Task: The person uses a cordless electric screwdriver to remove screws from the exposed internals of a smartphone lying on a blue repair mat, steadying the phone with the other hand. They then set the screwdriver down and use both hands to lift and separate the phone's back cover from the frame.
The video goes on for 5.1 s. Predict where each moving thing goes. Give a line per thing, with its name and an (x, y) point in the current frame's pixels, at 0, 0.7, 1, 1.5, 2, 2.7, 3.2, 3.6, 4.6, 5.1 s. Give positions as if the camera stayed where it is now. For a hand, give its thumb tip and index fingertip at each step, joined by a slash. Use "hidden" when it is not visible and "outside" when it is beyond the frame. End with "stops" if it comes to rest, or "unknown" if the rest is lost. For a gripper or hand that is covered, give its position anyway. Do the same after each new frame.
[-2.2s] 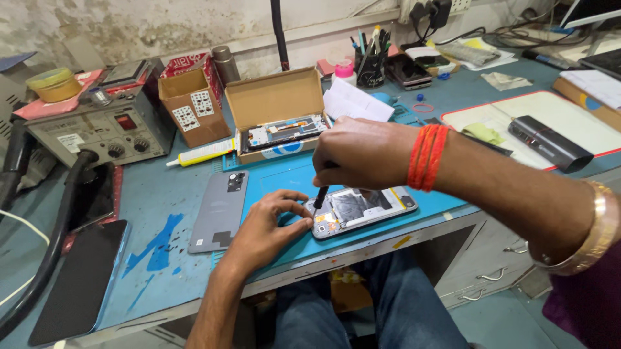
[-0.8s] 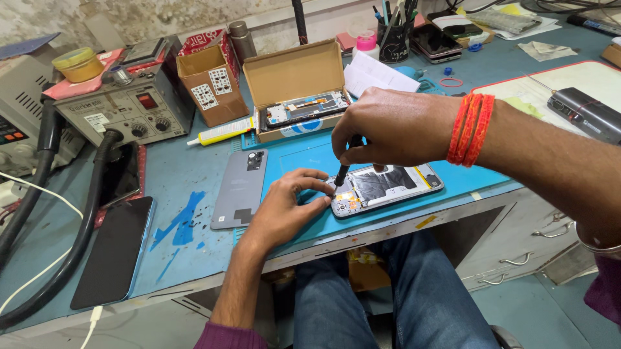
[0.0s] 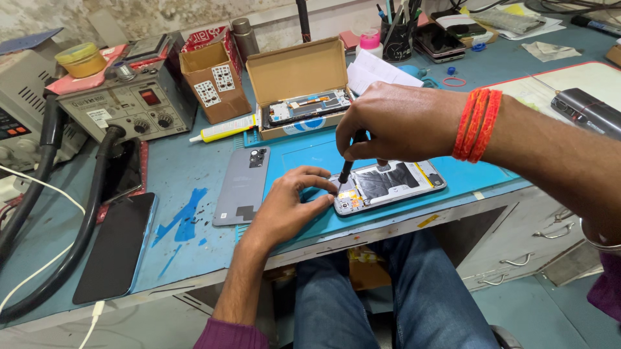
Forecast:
black precision screwdriver: (349, 162) (349, 154) (345, 155) (338, 159) (347, 157) (346, 156) (348, 158) (347, 159) (346, 172) (343, 180)
left hand: (331, 201)/(335, 190) (332, 200)/(335, 183) (332, 201)/(336, 185) (332, 201)/(337, 187) (328, 198)/(330, 172) (327, 197)/(329, 174) (327, 197)/(331, 175) stops
right hand: (348, 156)/(352, 155) (348, 151)/(345, 150) (347, 153)/(343, 152) (333, 160)/(336, 157) (349, 147)/(373, 148) (347, 161)/(337, 137) (349, 153)/(363, 148) (347, 155)/(351, 152) (347, 166)/(349, 161) (339, 176)/(350, 162)

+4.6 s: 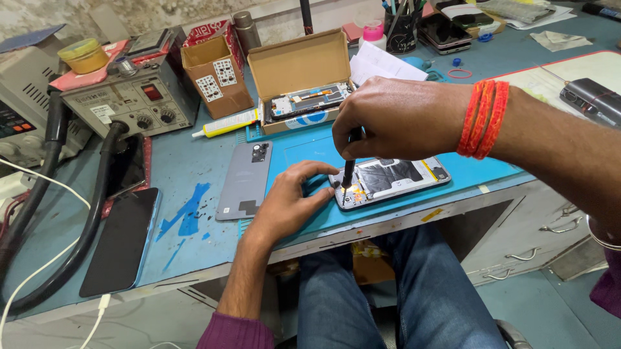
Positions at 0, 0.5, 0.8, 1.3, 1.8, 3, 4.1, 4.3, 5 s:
black precision screwdriver: (349, 166) (347, 173) (343, 177) (344, 178) (336, 176) (348, 169) (352, 172) stops
right hand: (350, 159)/(352, 154) (342, 169)/(354, 155) (336, 169)/(352, 159) (337, 170)/(357, 155) (335, 175)/(330, 175) (338, 176)/(323, 166) (354, 166)/(358, 165) (354, 166)/(352, 151) (360, 173)/(356, 163)

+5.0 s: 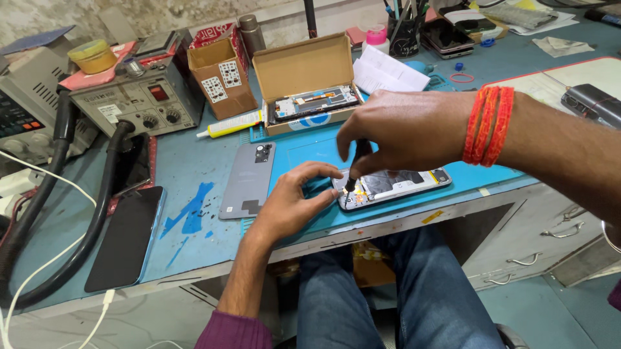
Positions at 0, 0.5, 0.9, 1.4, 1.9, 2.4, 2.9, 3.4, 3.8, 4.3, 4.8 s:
left hand: (336, 194)/(339, 177) (337, 195)/(339, 178) (339, 196)/(340, 180) (339, 196)/(341, 180) (338, 196)/(339, 178) (338, 191)/(340, 175) (358, 179)/(348, 136) (364, 180)/(331, 142) (357, 181)/(342, 124) (362, 179)/(345, 128) (362, 184)/(343, 126)
right hand: (361, 174)/(358, 163) (359, 165)/(351, 155) (370, 157)/(372, 157) (361, 161)/(361, 156) (352, 172)/(361, 157) (360, 165)/(384, 155) (362, 162)/(379, 172) (362, 172)/(365, 170) (349, 162)/(380, 169) (360, 181)/(357, 181) (361, 172)/(364, 169)

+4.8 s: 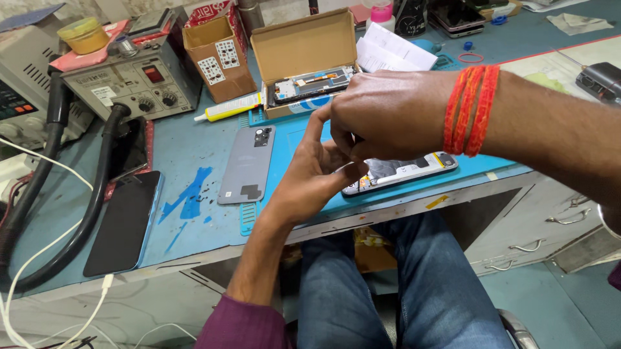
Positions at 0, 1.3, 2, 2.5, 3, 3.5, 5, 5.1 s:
black precision screwdriver: (359, 153) (365, 151) (372, 148) (370, 149) (375, 146) (376, 147) (408, 132) (408, 132)
left hand: (365, 167)/(345, 105) (363, 166)/(352, 113) (382, 175)/(367, 109) (378, 173)/(369, 118) (368, 168)/(364, 122) (345, 154)/(343, 132) (343, 149)/(346, 151) (343, 147)/(348, 151)
right hand: (364, 154)/(367, 150) (357, 167)/(354, 165) (375, 153)/(376, 155) (362, 161)/(361, 158) (370, 154)/(374, 153) (382, 150)/(376, 144) (429, 128)/(418, 130) (430, 127)/(420, 130)

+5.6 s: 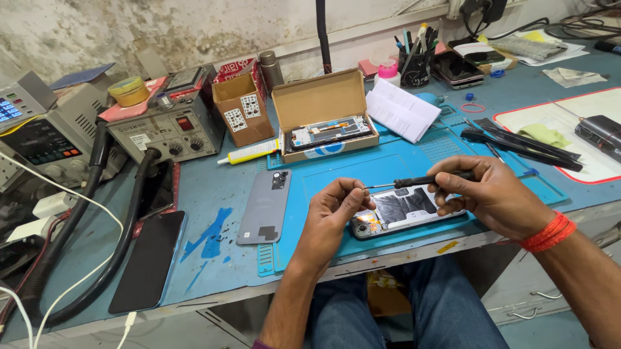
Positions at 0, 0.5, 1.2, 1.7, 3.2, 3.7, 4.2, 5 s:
black precision screwdriver: (420, 180) (422, 180) (421, 185) (417, 194) (390, 171) (372, 166) (368, 165) (369, 162)
left hand: (360, 191)/(368, 195) (345, 190)/(351, 196) (332, 221)/(326, 217) (358, 213)/(356, 211) (297, 333)/(300, 325) (343, 235)/(338, 220) (373, 172)/(360, 136) (377, 170)/(361, 132)
right hand: (443, 177)/(431, 179) (445, 178)/(433, 178) (444, 182)/(432, 183) (438, 194)/(428, 192) (397, 166)/(395, 161) (365, 164)/(377, 154) (364, 165)/(372, 155) (370, 166)/(364, 172)

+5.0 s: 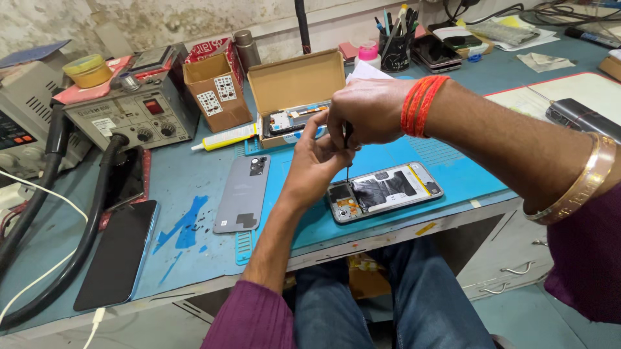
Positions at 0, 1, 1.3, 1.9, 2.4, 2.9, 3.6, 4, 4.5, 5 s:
black precision screwdriver: (347, 143) (347, 145) (351, 150) (352, 148) (346, 144) (337, 152) (332, 152) stops
left hand: (356, 152)/(340, 113) (351, 156)/(345, 117) (369, 160)/(353, 114) (352, 169)/(347, 131) (339, 188)/(336, 172) (317, 197)/(315, 193) (314, 208)/(313, 204) (331, 168)/(328, 133) (344, 169)/(322, 133) (341, 165)/(325, 128)
right hand: (348, 147)/(343, 154) (353, 145)/(347, 156) (352, 140)/(368, 144) (354, 150)/(356, 140) (349, 146)/(342, 135) (337, 147)/(332, 144) (335, 145)/(336, 144) (324, 143)/(349, 146) (326, 143)/(342, 148) (323, 144)/(340, 151)

